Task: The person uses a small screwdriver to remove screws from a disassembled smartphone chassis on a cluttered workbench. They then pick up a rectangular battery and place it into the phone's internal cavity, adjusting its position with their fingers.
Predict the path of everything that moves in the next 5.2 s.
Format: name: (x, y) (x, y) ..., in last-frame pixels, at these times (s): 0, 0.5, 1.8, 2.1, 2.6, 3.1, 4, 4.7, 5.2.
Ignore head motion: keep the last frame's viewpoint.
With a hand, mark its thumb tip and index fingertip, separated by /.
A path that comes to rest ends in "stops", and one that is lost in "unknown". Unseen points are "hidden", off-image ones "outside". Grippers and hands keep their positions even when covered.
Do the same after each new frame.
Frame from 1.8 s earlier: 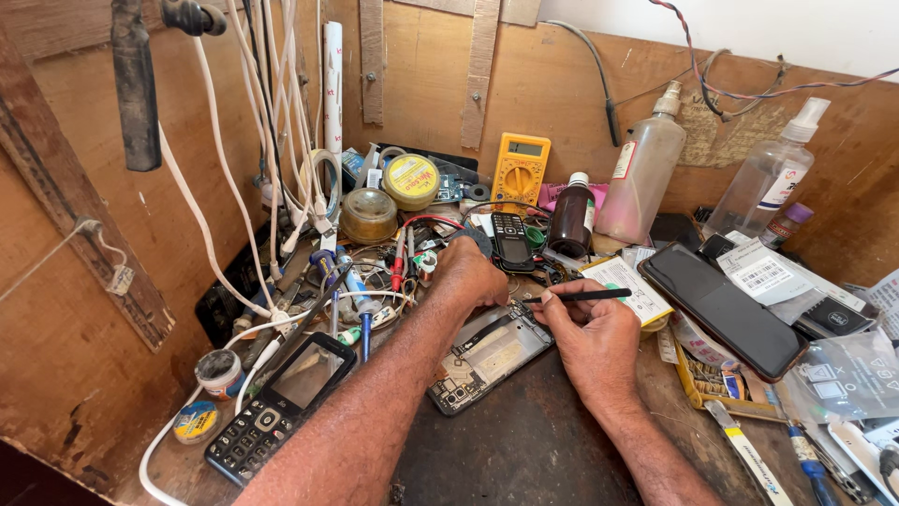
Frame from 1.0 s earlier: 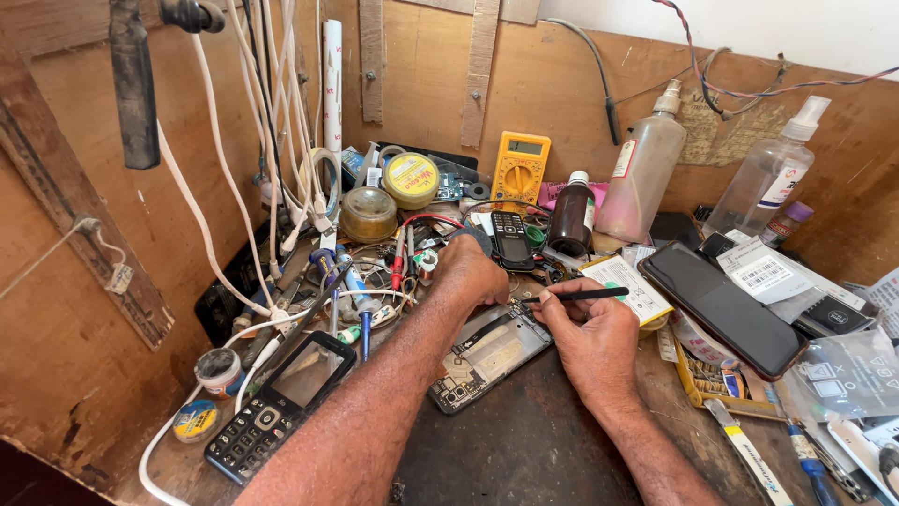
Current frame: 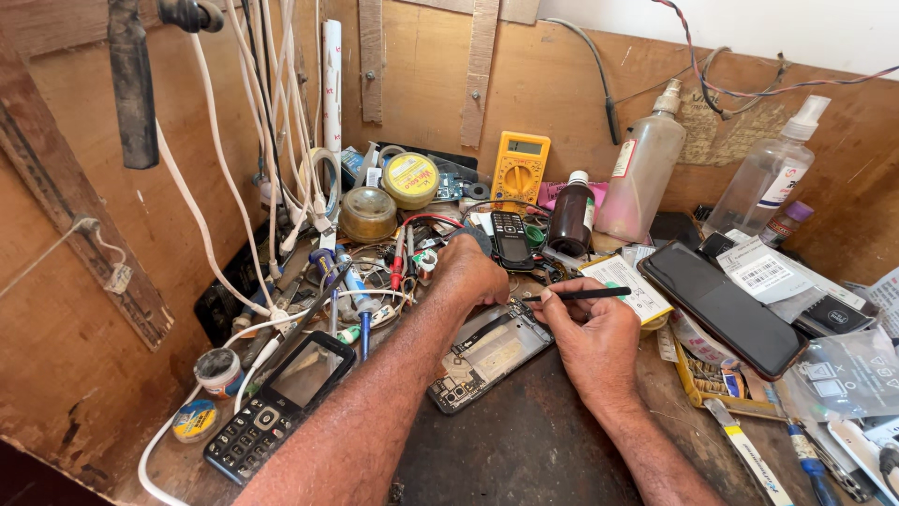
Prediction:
black tweezers: (579, 294) (577, 295) (576, 296) (575, 296) (574, 298) (618, 286) (564, 309) hidden hidden
left hand: (504, 299)/(491, 289) (503, 299)/(490, 290) (506, 298)/(482, 281) (508, 299)/(480, 280) stops
right hand: (546, 295)/(545, 291) (544, 297)/(544, 290) (544, 297)/(544, 293) (543, 299)/(542, 294) (543, 299)/(541, 296) (580, 287)/(581, 280) (568, 317)/(577, 316) (522, 299)/(533, 307) (523, 303)/(532, 308)

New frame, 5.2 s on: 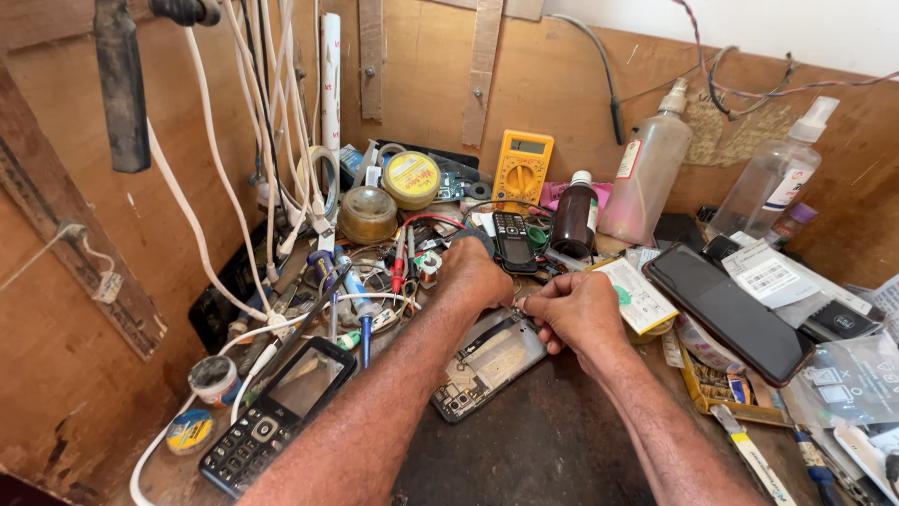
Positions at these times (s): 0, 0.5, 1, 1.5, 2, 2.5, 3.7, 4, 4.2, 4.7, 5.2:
left hand: (511, 302)/(476, 275) (509, 303)/(467, 267) (510, 302)/(473, 268) (480, 281)/(467, 261) (463, 356)/(461, 320) (482, 355)/(472, 297) (499, 337)/(497, 286) (499, 341)/(497, 283) (511, 348)/(495, 294) (523, 373)/(497, 299) (521, 372)/(498, 309)

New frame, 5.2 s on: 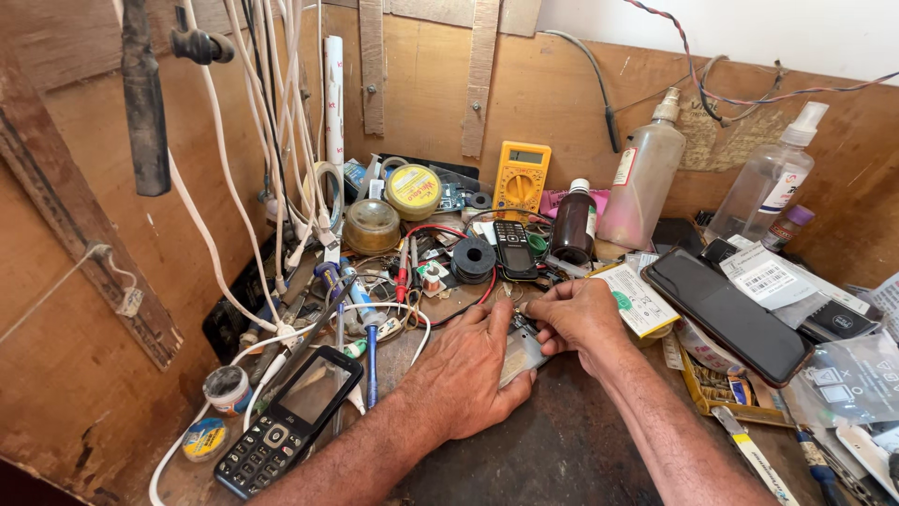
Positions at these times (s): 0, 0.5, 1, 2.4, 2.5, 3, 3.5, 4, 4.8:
left hand: (525, 378)/(501, 315) (526, 376)/(500, 293) (526, 377)/(503, 313) stops

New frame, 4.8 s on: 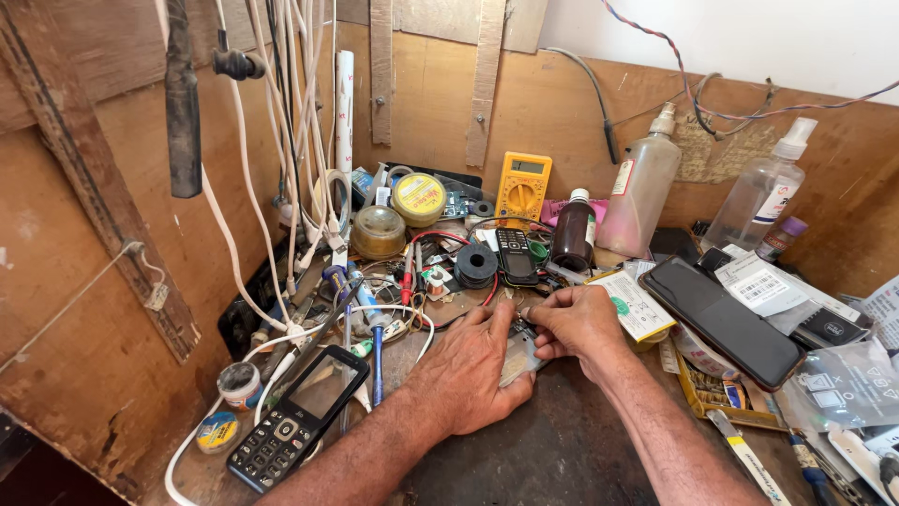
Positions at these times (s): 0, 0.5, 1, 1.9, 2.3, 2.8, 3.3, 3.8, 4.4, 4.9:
left hand: (526, 381)/(504, 314) (527, 380)/(505, 318) (526, 380)/(505, 318) (517, 384)/(491, 297) (517, 382)/(490, 299) (521, 386)/(490, 300) (514, 395)/(492, 300) (510, 393)/(488, 311) (492, 363)/(484, 300) (489, 377)/(470, 339)
right hand: (528, 311)/(536, 318) (530, 313)/(537, 317) (527, 313)/(536, 320) (552, 311)/(553, 292) (541, 330)/(535, 302) (570, 316)/(572, 295) (651, 324)/(654, 308) (690, 376)/(693, 358) (836, 440)/(855, 447) (746, 403)/(770, 412)

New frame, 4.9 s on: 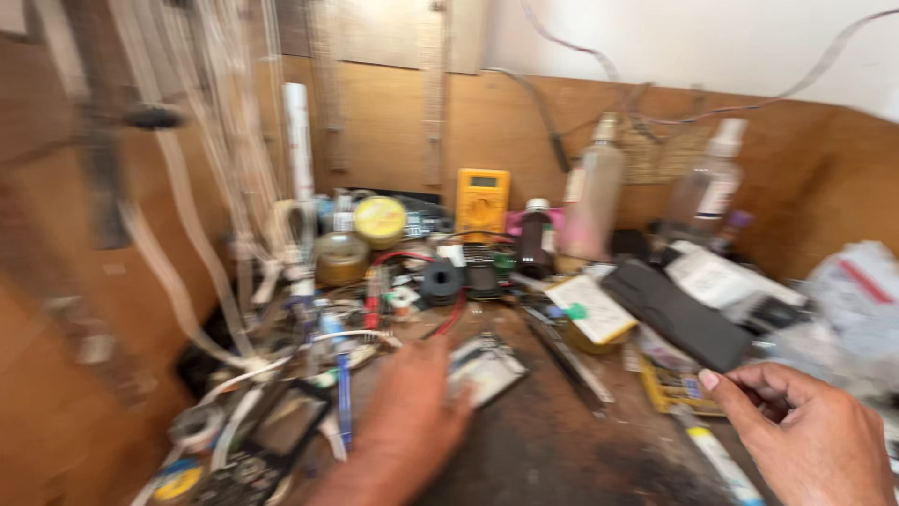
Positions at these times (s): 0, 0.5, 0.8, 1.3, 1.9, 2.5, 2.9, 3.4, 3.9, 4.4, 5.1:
disassembled smartphone chassis: (480, 375) (480, 375) (480, 375) (480, 375) (481, 373) (482, 371) (470, 391) (471, 396) stops
small blue screwdriver: (344, 398) (372, 367) (388, 349) (413, 321) (563, 342) (552, 339) (548, 329) (537, 307) (523, 302) stops
left hand: (466, 391)/(444, 355) (382, 351)/(373, 331) (348, 364)/(338, 330) (406, 272)/(407, 261) (501, 405)/(463, 332) (501, 394)/(454, 316) (479, 319)/(491, 322) (478, 328)/(491, 322) stops
right hand: (714, 391)/(737, 397) (509, 347)/(517, 336) (537, 346)/(542, 342) (533, 346)/(541, 321) (548, 346)/(551, 355) (528, 342)/(524, 356) (525, 337)/(524, 345) (512, 320)/(523, 323) (493, 324)/(510, 331) stops

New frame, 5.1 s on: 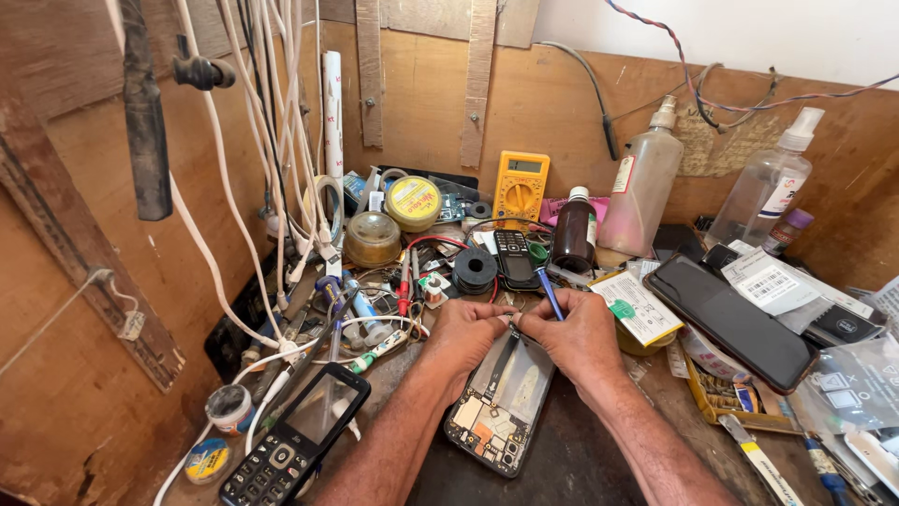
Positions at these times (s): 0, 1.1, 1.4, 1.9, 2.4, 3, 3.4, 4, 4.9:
small blue screwdriver: (551, 295) (550, 296) (571, 293) (574, 300) (556, 292) (534, 282) (515, 290) (509, 275) (572, 301)
left hand: (513, 319)/(521, 315) (512, 320)/(519, 315) (507, 320)/(518, 313) (497, 335)/(512, 318) (505, 336)/(518, 320) stops
right hand: (520, 321)/(533, 325) (520, 321)/(532, 327) (533, 307)/(543, 318) (554, 319)/(563, 324) (538, 319)/(563, 319) (529, 298)/(525, 289) (525, 303)/(512, 289) (517, 296)/(516, 289) (562, 322)/(569, 320)

